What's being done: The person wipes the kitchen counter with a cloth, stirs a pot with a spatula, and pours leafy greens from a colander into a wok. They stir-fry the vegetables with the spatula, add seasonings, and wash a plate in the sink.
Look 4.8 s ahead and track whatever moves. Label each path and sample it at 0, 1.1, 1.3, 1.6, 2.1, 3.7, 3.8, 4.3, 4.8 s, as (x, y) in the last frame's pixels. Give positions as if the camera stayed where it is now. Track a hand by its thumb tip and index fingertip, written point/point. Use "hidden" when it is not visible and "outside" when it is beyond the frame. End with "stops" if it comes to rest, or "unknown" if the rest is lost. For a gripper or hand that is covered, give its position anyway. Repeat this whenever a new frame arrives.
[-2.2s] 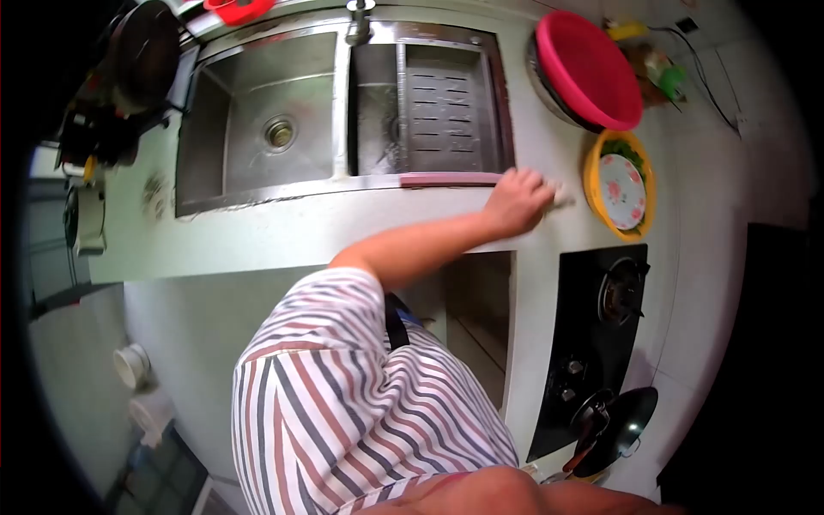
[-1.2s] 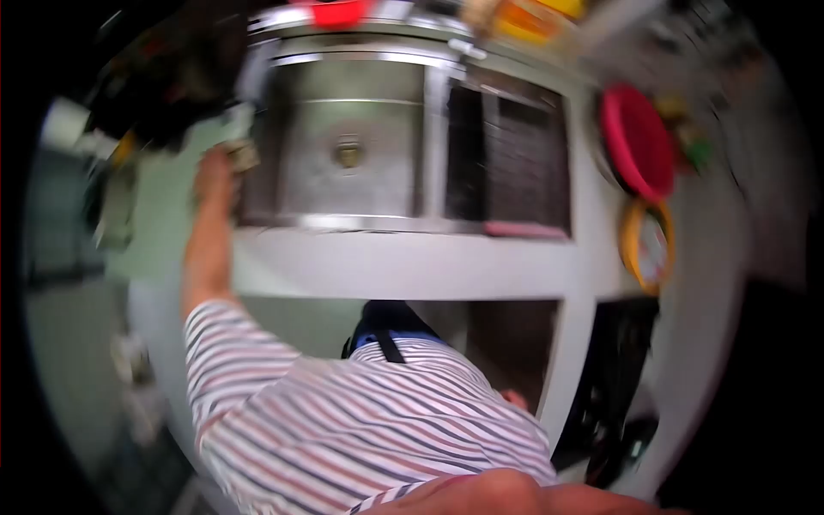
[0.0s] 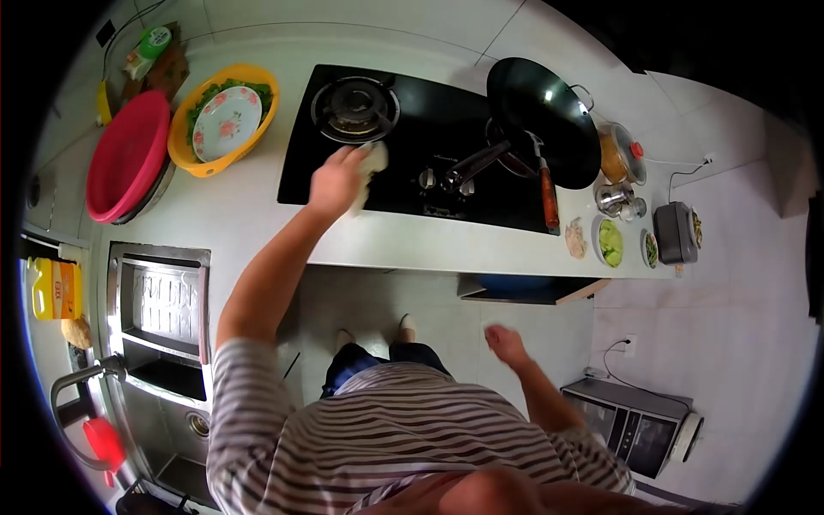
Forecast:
grey-beige wiping cloth: (368, 167) (256, 304) (206, 434) (221, 487) hidden hidden hidden hidden hidden
silver stove knob: (466, 187) (466, 187) (466, 187) (474, 183) (468, 187) (407, 154) (411, 157) (446, 174) (457, 181)
left hand: (354, 175)/(364, 155) (244, 337)/(246, 321) (203, 439)/(199, 436) (210, 477)/(198, 469) (235, 377)/(234, 365) (459, 200)/(471, 169) (472, 205)/(483, 173) (467, 195)/(478, 162) (383, 297)/(369, 269)
right hand: (486, 333)/(488, 332) (501, 275)/(500, 272) (486, 201)/(489, 202) (467, 182)/(468, 183) (463, 188)/(461, 186) (413, 148)/(414, 146) (420, 164)/(420, 162) (450, 187)/(451, 184) (455, 202)/(456, 204)

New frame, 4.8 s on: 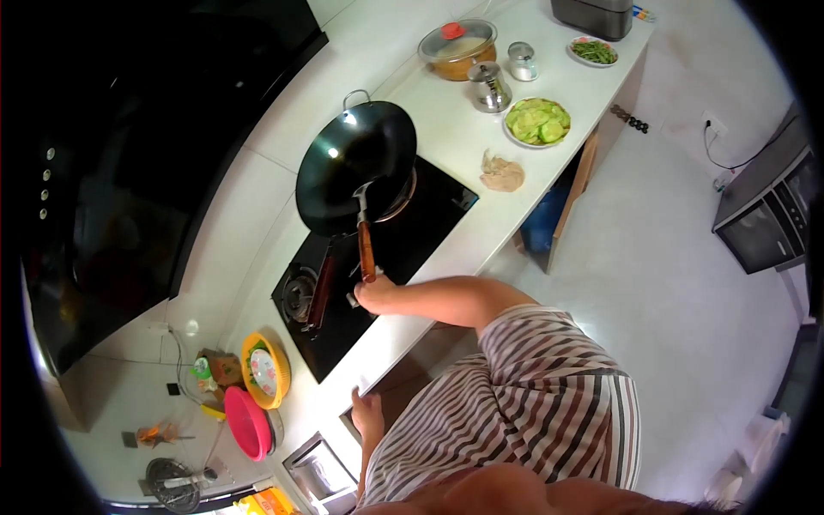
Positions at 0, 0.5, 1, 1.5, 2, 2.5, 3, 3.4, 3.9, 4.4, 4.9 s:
small tan crumpled rag: (501, 174) (501, 174) (492, 178) (497, 192) (491, 180) stops
plate of sliced green squash: (537, 122) (537, 122) (537, 122) (537, 122) (537, 122) (537, 122) (537, 122) (537, 123) (550, 113) (571, 91) (576, 82)
left hand: (378, 397)/(358, 389) (424, 400)/(418, 398) (446, 382)/(446, 381) (459, 365)/(460, 368) (476, 352)/(477, 359) (529, 239)/(530, 241) (510, 135)/(499, 137) (513, 130)/(513, 132) (531, 120)/(529, 125) (553, 95)/(552, 98) (556, 86)/(555, 89)
right hand: (370, 297)/(373, 296) (515, 207)/(516, 199) (497, 191)/(497, 184) (499, 206)/(502, 202) (490, 192)/(490, 186) (574, 142)/(571, 143) (566, 104)/(562, 110) (563, 104)/(558, 112) (574, 95)/(568, 101) (594, 77)/(587, 82) (598, 70)/(591, 74)

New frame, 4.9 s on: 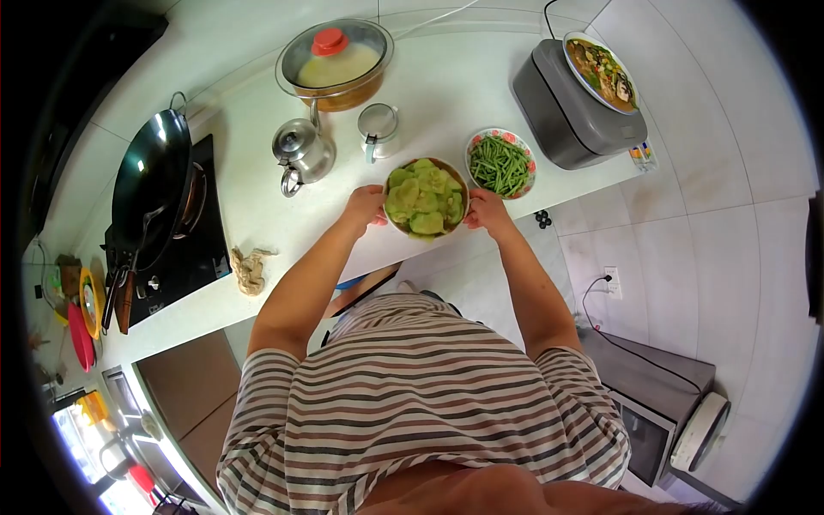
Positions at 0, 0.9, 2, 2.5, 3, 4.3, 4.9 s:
metal spatula with wooden handle: (133, 265) (133, 265) (133, 265) (133, 265) (133, 265) (133, 265) (141, 208)
left hand: (385, 196)/(389, 193) (312, 306)/(311, 301) (244, 311)/(232, 298) (291, 433)/(292, 440) (263, 416)/(265, 414) (247, 394)/(250, 395) (219, 345)/(218, 338)
right hand: (471, 203)/(461, 197) (439, 288)/(439, 288) (354, 371)/(358, 369) (325, 370)/(327, 367) (283, 210)/(288, 206) (135, 315)/(149, 316) (154, 283)/(158, 271)

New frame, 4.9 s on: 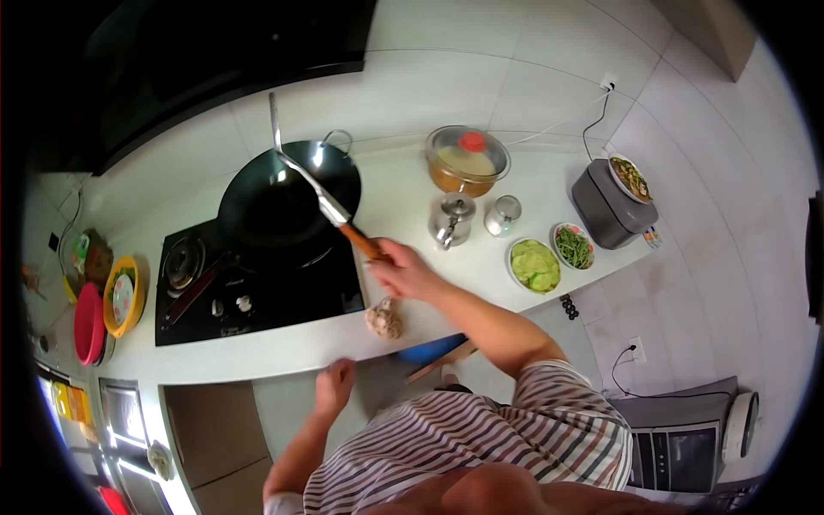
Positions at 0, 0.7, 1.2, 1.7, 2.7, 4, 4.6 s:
metal spatula with wooden handle: (328, 203) (578, 207) (523, 153) (509, 153) (494, 158) (489, 163) (514, 160)
glass lid with red knob: (469, 151) (468, 152) (453, 130) (414, 299) (395, 321) (385, 336) (388, 339)
left hand: (354, 370)/(351, 365) (486, 144)/(474, 133) (455, 109)/(453, 116) (412, 269)/(408, 268) (393, 300)/(387, 298) (383, 316)/(377, 313) (378, 322)/(370, 318)
right hand: (371, 265)/(371, 257) (602, 241)/(602, 231) (568, 164)/(562, 156) (543, 149)/(540, 151) (526, 160)/(523, 160) (527, 181)/(524, 171) (551, 188)/(549, 172)

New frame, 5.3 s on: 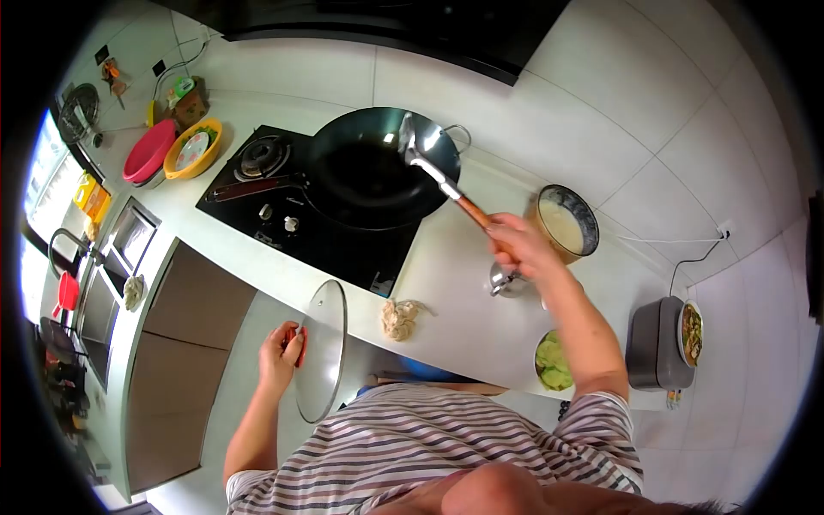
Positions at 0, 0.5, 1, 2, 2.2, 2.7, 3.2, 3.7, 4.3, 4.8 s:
metal spatula with wooden handle: (449, 188) (422, 211) stops
glass lid with red knob: (319, 350) (276, 343) (496, 221) (565, 218) stops
white floral plate: (193, 151) (193, 151) (193, 151) (193, 151) (193, 151) (193, 151) (193, 151) (192, 152) (196, 121) (156, 155)
left hand: (299, 338)/(296, 330) (252, 327)/(248, 319) (568, 197)/(560, 175) (598, 219)/(596, 200) (588, 284)/(586, 280) (253, 432)/(247, 433) (204, 409)/(194, 400) (134, 285)/(127, 278) (136, 279)/(130, 276) (132, 279)/(127, 278)
right hand: (494, 228)/(491, 227) (455, 231)/(448, 241) (555, 284)/(539, 280) (603, 370)/(599, 363) (561, 366)/(553, 360) (348, 410)/(346, 400) (186, 317)/(188, 317) (197, 140)/(203, 144) (203, 107)/(207, 110) (161, 167)/(159, 176)

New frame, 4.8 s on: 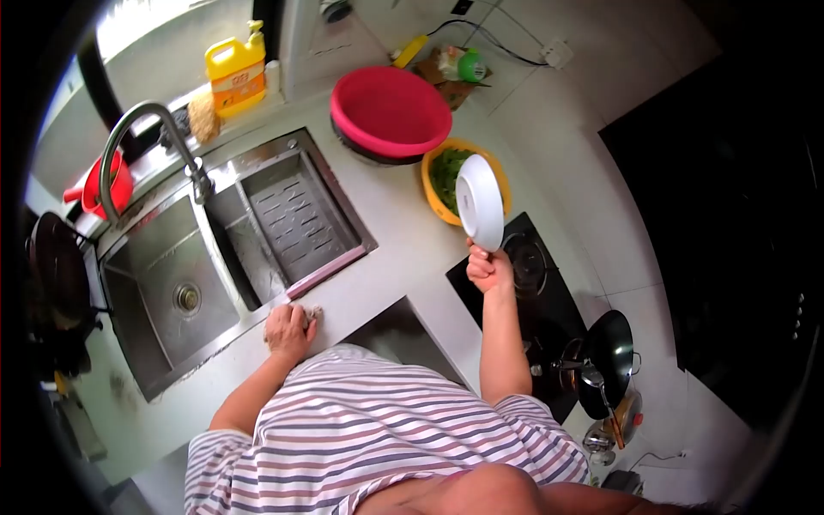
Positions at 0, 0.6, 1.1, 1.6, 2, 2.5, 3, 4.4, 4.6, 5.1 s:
grey-beige wiping cloth: (304, 319) (306, 317) (304, 315) (305, 316) (302, 309) (301, 304) (301, 298) (421, 212) (472, 206) (470, 213)
white floral plate: (479, 202) (395, 266) stops
yellow colander of leafy greens: (461, 182) (461, 182) (461, 182) (501, 186) (479, 187) (248, 273) (192, 278) (235, 243) stops
left hand: (313, 322)/(301, 315) (312, 323)/(301, 315) (314, 324)/(305, 314) (317, 325)/(307, 315) (306, 318)/(299, 308) (204, 322)/(210, 303) (180, 343)/(187, 333) (216, 305)/(215, 295) (216, 308)/(215, 297) (221, 302)/(220, 294)
right hand: (487, 240)/(472, 242) (418, 286)/(416, 286) (468, 226)/(458, 234) (503, 221)/(499, 222) (504, 249)/(496, 248) (314, 328)/(309, 317) (317, 303)/(311, 290) (440, 228)/(429, 224) (481, 219)/(476, 213) (462, 226)/(461, 219)

